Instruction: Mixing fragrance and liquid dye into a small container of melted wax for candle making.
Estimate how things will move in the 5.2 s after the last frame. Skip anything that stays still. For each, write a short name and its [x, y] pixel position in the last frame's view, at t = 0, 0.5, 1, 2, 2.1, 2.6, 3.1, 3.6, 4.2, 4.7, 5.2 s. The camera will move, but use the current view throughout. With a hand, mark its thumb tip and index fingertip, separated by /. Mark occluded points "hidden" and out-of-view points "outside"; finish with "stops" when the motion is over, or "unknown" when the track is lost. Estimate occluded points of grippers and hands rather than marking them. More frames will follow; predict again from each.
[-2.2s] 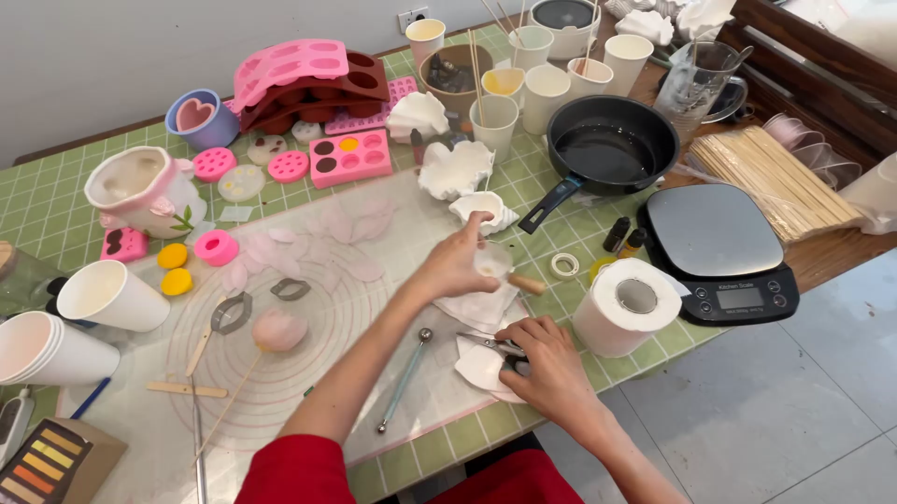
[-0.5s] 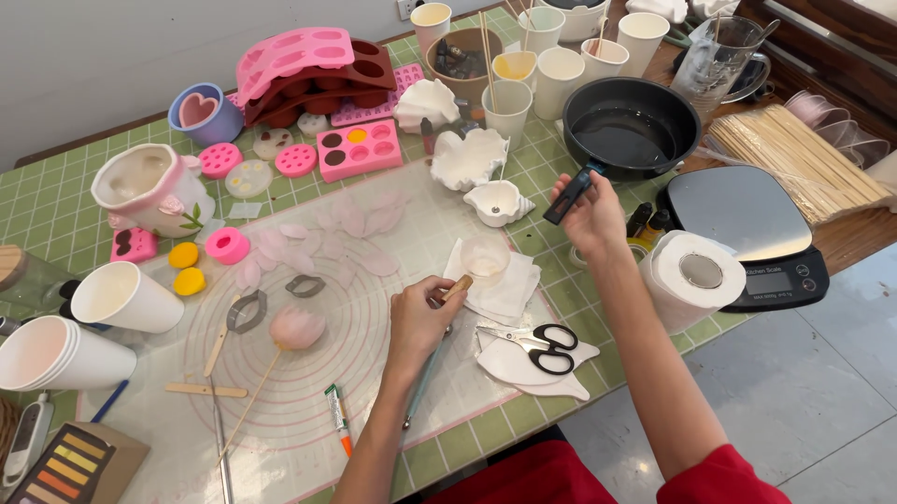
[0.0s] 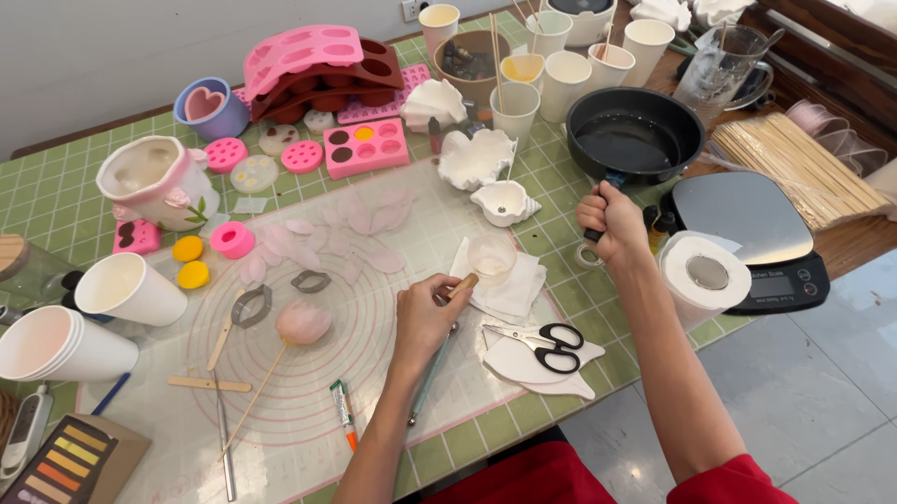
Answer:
black saucepan: [635, 136] [633, 115] [584, 160] [564, 182] [561, 183] [556, 185] [553, 184] [550, 183] stops
right hand: [602, 179]/[598, 190] [617, 185]/[615, 199] [636, 263]/[626, 275] [620, 297]/[616, 319] [617, 298]/[616, 320] [613, 300]/[623, 324] [609, 300]/[626, 327] [608, 300]/[632, 328] [608, 299]/[628, 328] stops

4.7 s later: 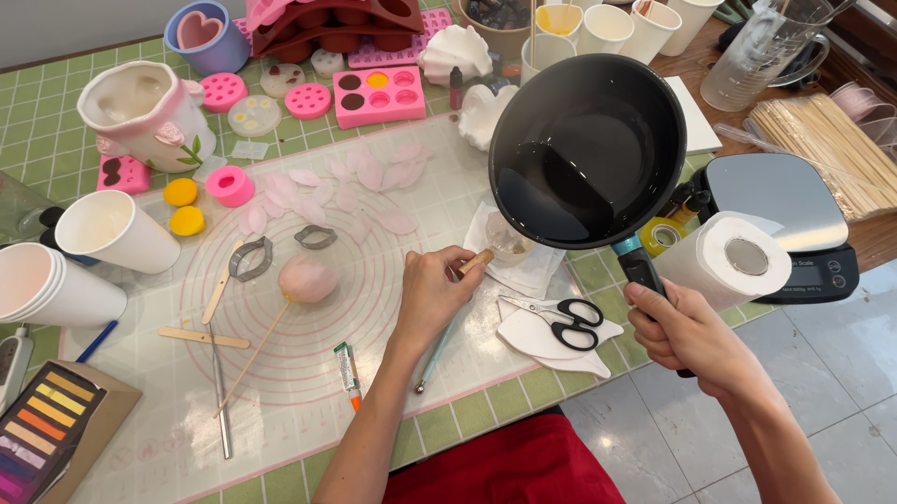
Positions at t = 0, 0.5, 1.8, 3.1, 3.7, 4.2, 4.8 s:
black saucepan: [587, 151] [586, 152] [684, 75] [672, 107] [658, 110] stops
left hand: [484, 267]/[474, 261] [483, 266]/[475, 260] [486, 269]/[477, 265] [481, 272]/[474, 267] [494, 279]/[479, 276] [432, 220]/[434, 218] [452, 96]/[436, 86]
right hand: [632, 286]/[655, 318] [632, 288]/[649, 316] [657, 154]/[651, 168] [637, 167]/[621, 173] [551, 278]/[555, 248] [549, 271]/[558, 226] [550, 264]/[571, 204]

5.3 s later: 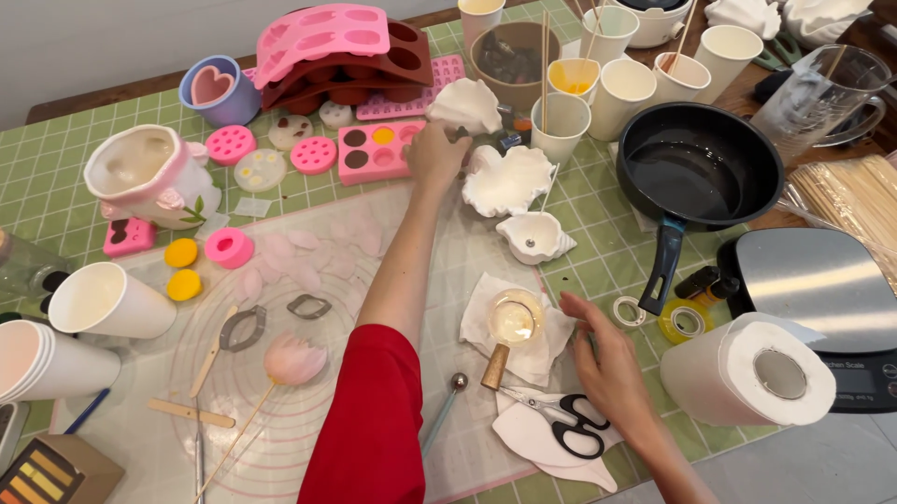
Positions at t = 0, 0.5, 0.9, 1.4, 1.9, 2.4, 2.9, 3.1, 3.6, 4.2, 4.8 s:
small red dye bottle with black cap: [455, 137] [441, 168] [466, 342] [582, 336] [615, 363] [624, 368] [590, 327] [584, 326] [585, 325] [585, 325] [584, 313]
left hand: [468, 143]/[456, 136] [447, 152]/[441, 149] [411, 368]/[400, 338] [391, 460]/[383, 456] [346, 449]/[343, 443] [528, 471]/[516, 461] [521, 478]/[514, 476] [556, 410]/[550, 409] [596, 279]/[609, 262] [230, 309]/[225, 297] [104, 448]/[97, 441]
right hand: [580, 332]/[567, 295] [591, 320]/[588, 292] [454, 356]/[451, 307] [574, 324]/[571, 303] [610, 355]/[606, 346] [610, 357]/[608, 354] [577, 319]/[576, 316] [568, 320]/[570, 316] [579, 324]/[574, 314] [570, 323]/[569, 325] [571, 303]/[575, 314]

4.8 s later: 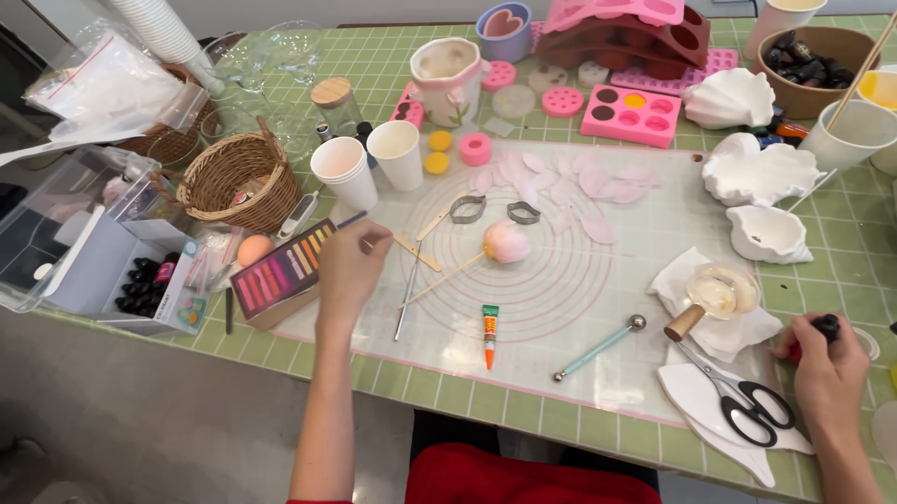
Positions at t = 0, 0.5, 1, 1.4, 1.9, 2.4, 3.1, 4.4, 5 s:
small red dye bottle with black cap: [817, 333] [816, 330] [814, 329] [803, 315] [790, 317] [790, 323] hidden hidden hidden
left hand: [389, 238]/[385, 232] [447, 235]/[444, 232] [743, 179]/[723, 176] [834, 67]/[827, 68] [842, 61]/[827, 66] [831, 71]/[819, 60] outside outside outside
right hand: [799, 321]/[796, 336] [799, 317]/[794, 333] [795, 320]/[784, 328] [783, 304]/[776, 316] [768, 300]/[764, 312] [769, 306]/[765, 319] outside outside outside

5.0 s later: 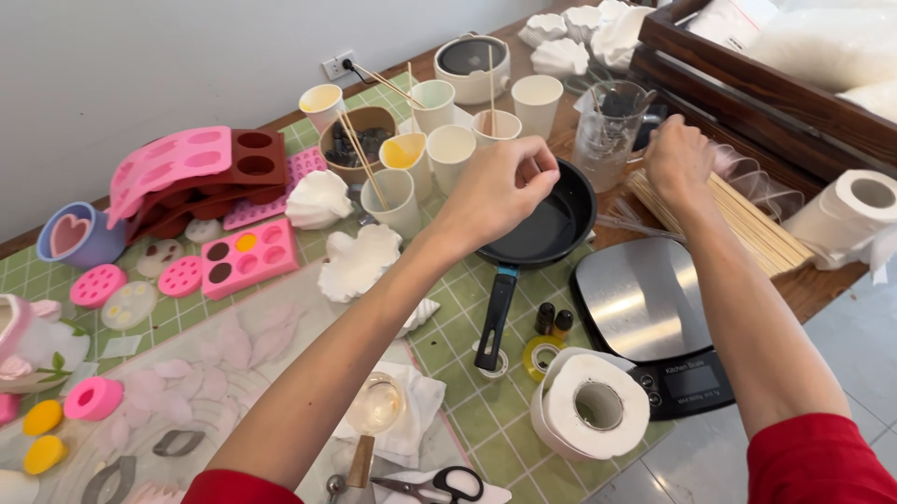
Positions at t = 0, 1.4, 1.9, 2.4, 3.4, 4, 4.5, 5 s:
black saucepan: [547, 217] [525, 210] [533, 210] [537, 196] stops
small red dye bottle with black cap: hidden hidden hidden [462, 405] hidden [456, 362] [456, 375] [461, 376]
thin wooden skewer: hidden hidden hidden [345, 427] [277, 399] [302, 397] stops
left hand: [555, 175]/[548, 176] [529, 341]/[506, 294] [483, 323]/[482, 278] outside/[363, 399] [243, 397]/[276, 400] [271, 392]/[302, 398] [263, 395]/[291, 400] [269, 396]/[299, 400]

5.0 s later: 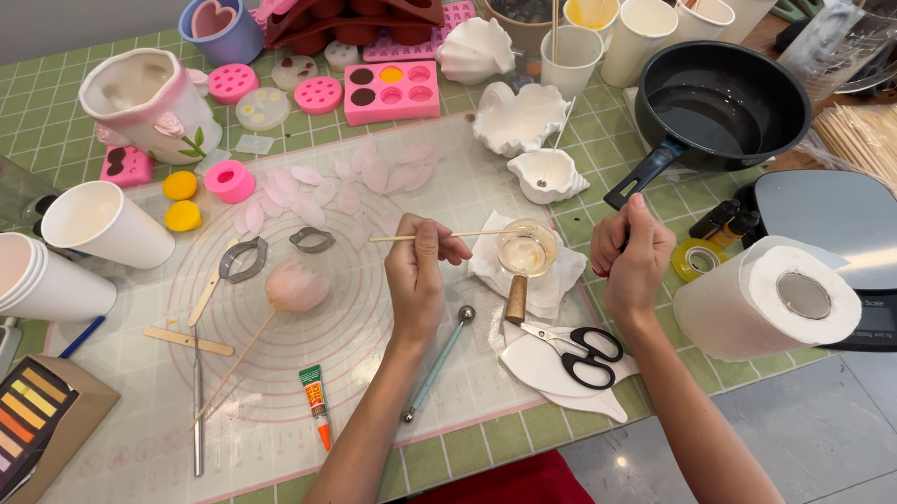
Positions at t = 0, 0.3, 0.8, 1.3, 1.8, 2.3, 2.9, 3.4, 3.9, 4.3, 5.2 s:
small red dye bottle with black cap: [611, 262] [611, 262] [607, 266] [607, 267] [607, 267] [610, 267] [619, 263] [613, 266] [601, 255] [601, 252] [512, 296]
thin wooden skewer: [451, 234] [448, 234] [443, 235] [442, 235] [445, 236] [446, 236] [411, 250] [428, 320] [375, 278] [394, 300] [395, 341]
left hand: [425, 223]/[444, 240] [419, 223]/[438, 239] [414, 223]/[434, 239] [412, 222]/[433, 239] [412, 223]/[433, 240] [412, 222]/[433, 239] [385, 229]/[404, 249] [399, 358]/[434, 347] [371, 282]/[380, 267] [365, 318]/[374, 304] [519, 321]/[505, 296]
right hand: [640, 197]/[626, 246] [642, 199]/[626, 246] [639, 200]/[624, 246] [640, 201]/[625, 247] [641, 202]/[625, 248] [642, 203]/[626, 249] [644, 201]/[630, 249] [641, 201]/[626, 247] [618, 202]/[605, 241] [616, 207]/[601, 232] [524, 272]/[511, 254]

